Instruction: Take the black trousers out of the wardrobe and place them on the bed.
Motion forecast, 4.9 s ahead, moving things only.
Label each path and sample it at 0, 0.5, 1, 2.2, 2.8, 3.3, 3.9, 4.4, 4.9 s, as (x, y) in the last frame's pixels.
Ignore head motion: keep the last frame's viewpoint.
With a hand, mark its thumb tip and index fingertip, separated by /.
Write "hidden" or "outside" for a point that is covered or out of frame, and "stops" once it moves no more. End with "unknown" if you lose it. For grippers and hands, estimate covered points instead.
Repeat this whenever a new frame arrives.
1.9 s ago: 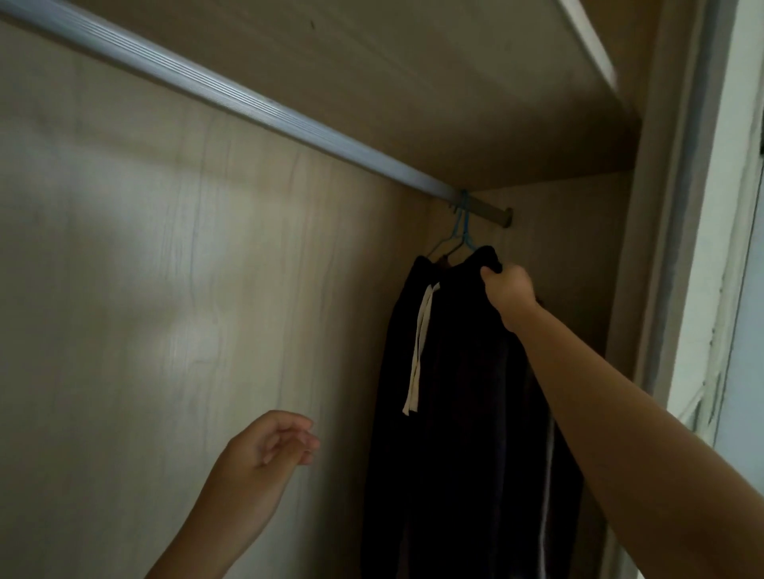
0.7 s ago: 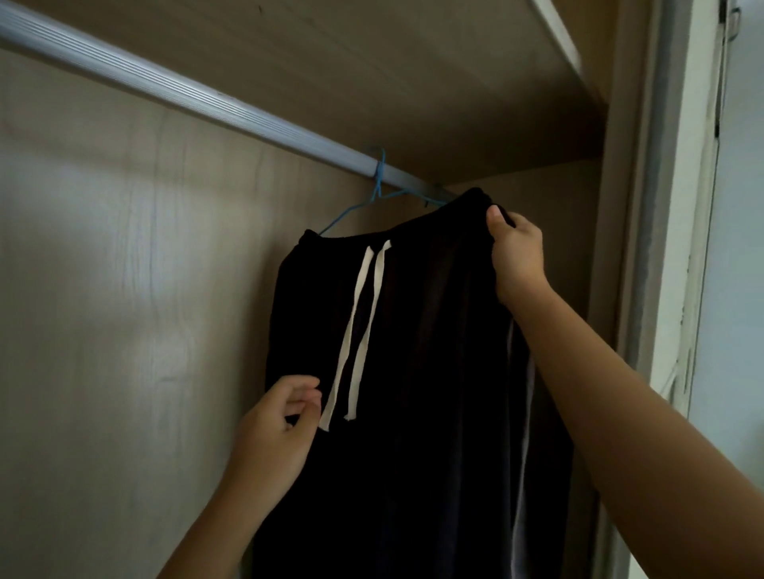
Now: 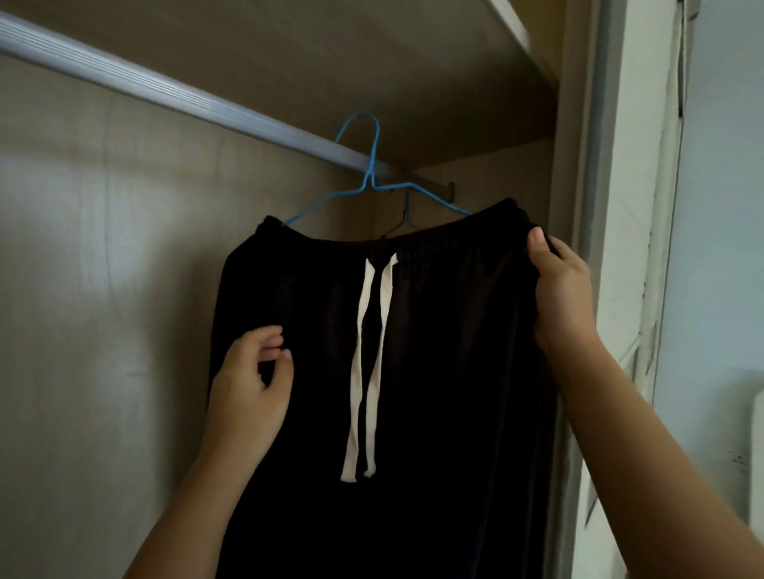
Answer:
black drawstring trousers on a blue hanger: (382, 430) (462, 541) outside hidden hidden hidden hidden hidden hidden
left hand: (288, 350)/(290, 326) (326, 376)/(302, 360) (455, 568)/(446, 561) unknown
right hand: (524, 228)/(501, 233) (652, 363)/(621, 374) outside unknown

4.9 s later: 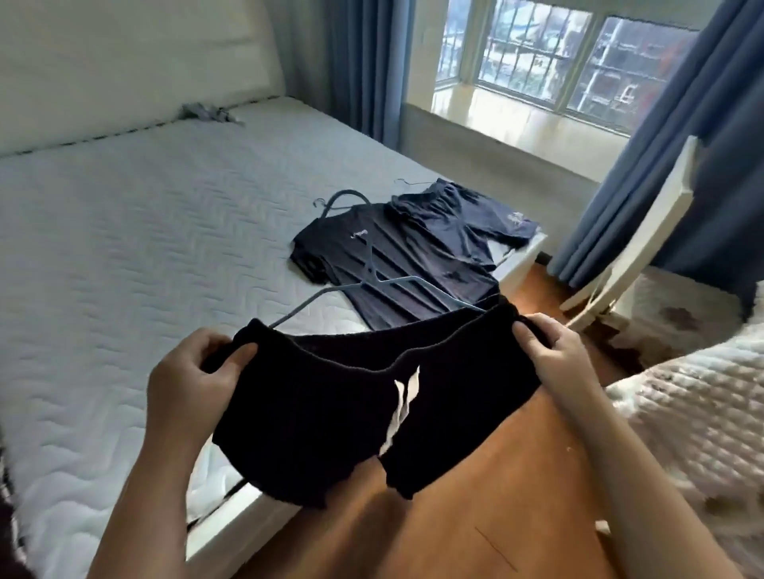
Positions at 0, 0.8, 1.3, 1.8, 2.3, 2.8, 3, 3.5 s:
black drawstring trousers on a blue hanger: (370, 412) (315, 284) (266, 273) (277, 318) (283, 332) (283, 331) (284, 350) (284, 350)
left hand: (255, 342)/(246, 350) (161, 143)/(147, 147) (141, 154)/(135, 162) (179, 239)/(175, 244) (193, 275)/(190, 279) (197, 278)/(185, 280) (209, 287)/(202, 287) (284, 349)/(284, 352)
right hand: (509, 322)/(501, 326) (346, 102)/(343, 110) (273, 130)/(274, 138) (278, 214)/(279, 217) (279, 240)/(281, 242) (280, 244)/(282, 239) (291, 255)/(291, 247) (357, 308)/(354, 306)

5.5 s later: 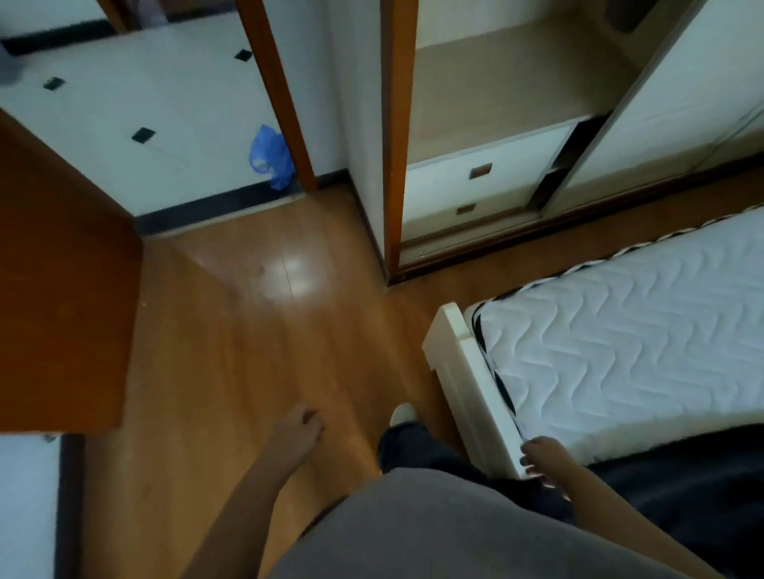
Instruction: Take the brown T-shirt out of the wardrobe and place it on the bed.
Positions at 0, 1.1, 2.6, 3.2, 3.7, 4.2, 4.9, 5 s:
brown T-shirt on a blue hanger: (627, 12) (627, 12) outside outside outside outside outside outside
left hand: (316, 417)/(320, 421) outside outside outside outside outside outside outside
right hand: (526, 451)/(523, 455) (624, 99)/(618, 95) outside outside outside outside outside outside

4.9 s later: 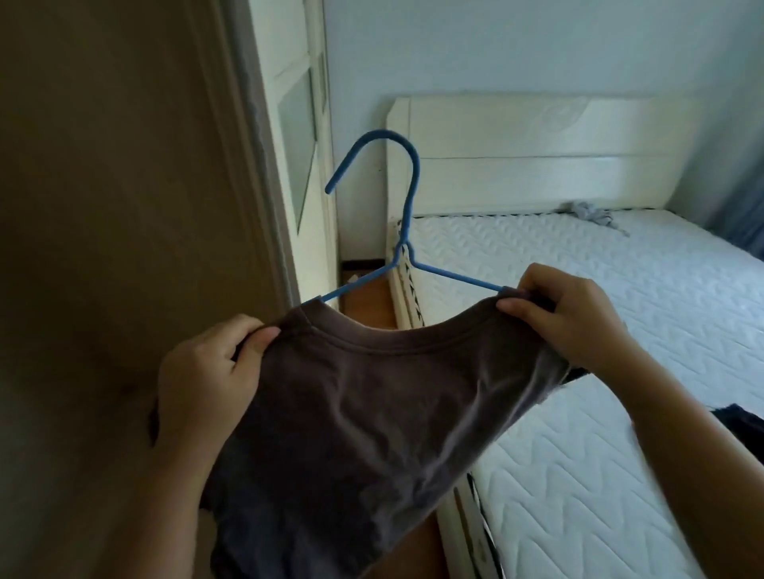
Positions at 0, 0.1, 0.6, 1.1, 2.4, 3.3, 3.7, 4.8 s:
brown T-shirt on a blue hanger: (364, 436) (416, 445) outside hidden hidden outside outside (659, 545)
left hand: (272, 329)/(267, 340) (327, 334)/(321, 342) outside/(710, 447) unknown
right hand: (493, 298)/(522, 308) (538, 315)/(572, 327) outside unknown

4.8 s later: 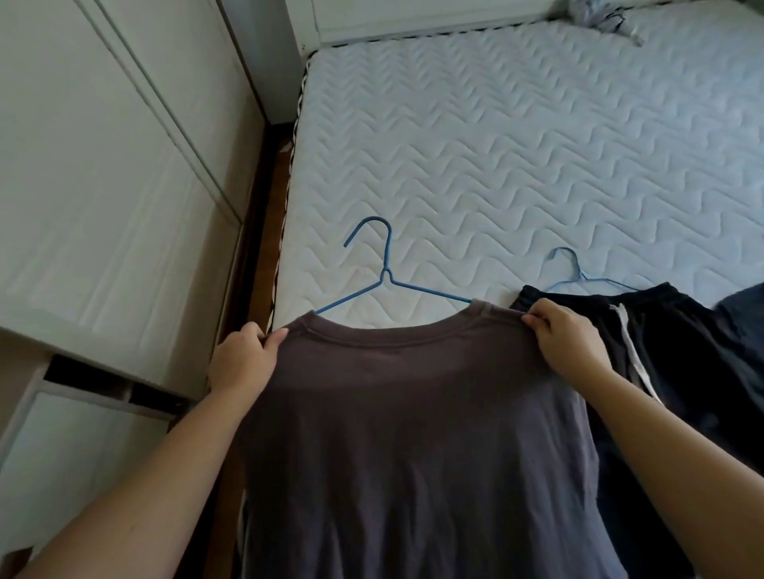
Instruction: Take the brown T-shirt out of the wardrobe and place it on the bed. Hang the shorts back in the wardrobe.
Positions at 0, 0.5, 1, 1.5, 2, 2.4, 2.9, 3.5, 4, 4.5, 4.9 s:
brown T-shirt on a blue hanger: (418, 460) (408, 419) (407, 422) (412, 527) stops
left hand: (280, 323)/(261, 334) (315, 335)/(310, 345) (317, 337)/(310, 345) (329, 436)/(327, 429) outside outside outside outside unknown
right hand: (528, 311)/(531, 321) (481, 325)/(490, 335) (477, 324)/(487, 331) (507, 436)/(514, 413) outside outside unknown

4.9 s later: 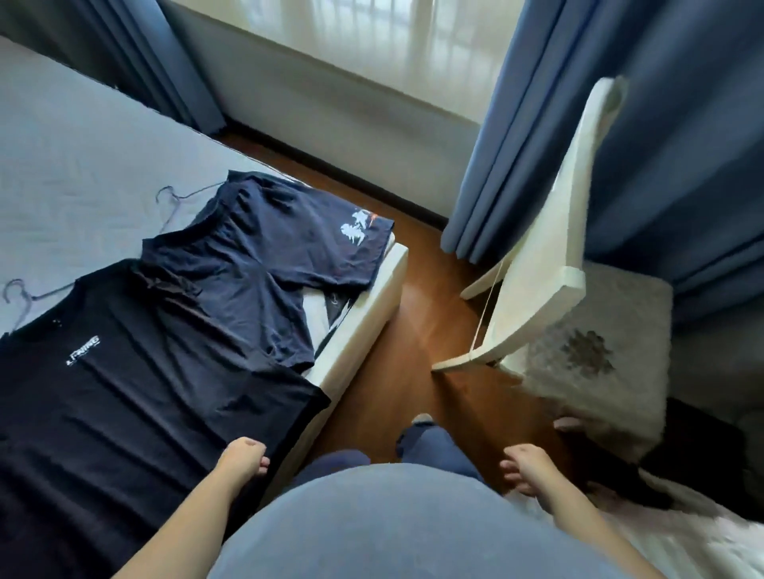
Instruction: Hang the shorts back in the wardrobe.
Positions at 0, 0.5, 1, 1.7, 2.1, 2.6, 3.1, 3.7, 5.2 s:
navy shorts on a purple hanger: (269, 257) (269, 257) (269, 257) (261, 254) (261, 248) (281, 233) (317, 209) (316, 231) outside
left hand: (258, 450)/(265, 455) (265, 360)/(272, 358) (210, 275)/(215, 271) (150, 242)/(138, 248) (156, 235)/(154, 244) (193, 202)/(191, 209) (210, 153)/(208, 166) (191, 272)/(170, 298) unknown
right hand: (505, 450)/(500, 455) (413, 275)/(413, 281) (343, 206)/(342, 206) (245, 183)/(250, 179) (244, 178)/(249, 178) (301, 148)/(302, 142) (348, 99)/(354, 102) (286, 111)/(292, 106) outside

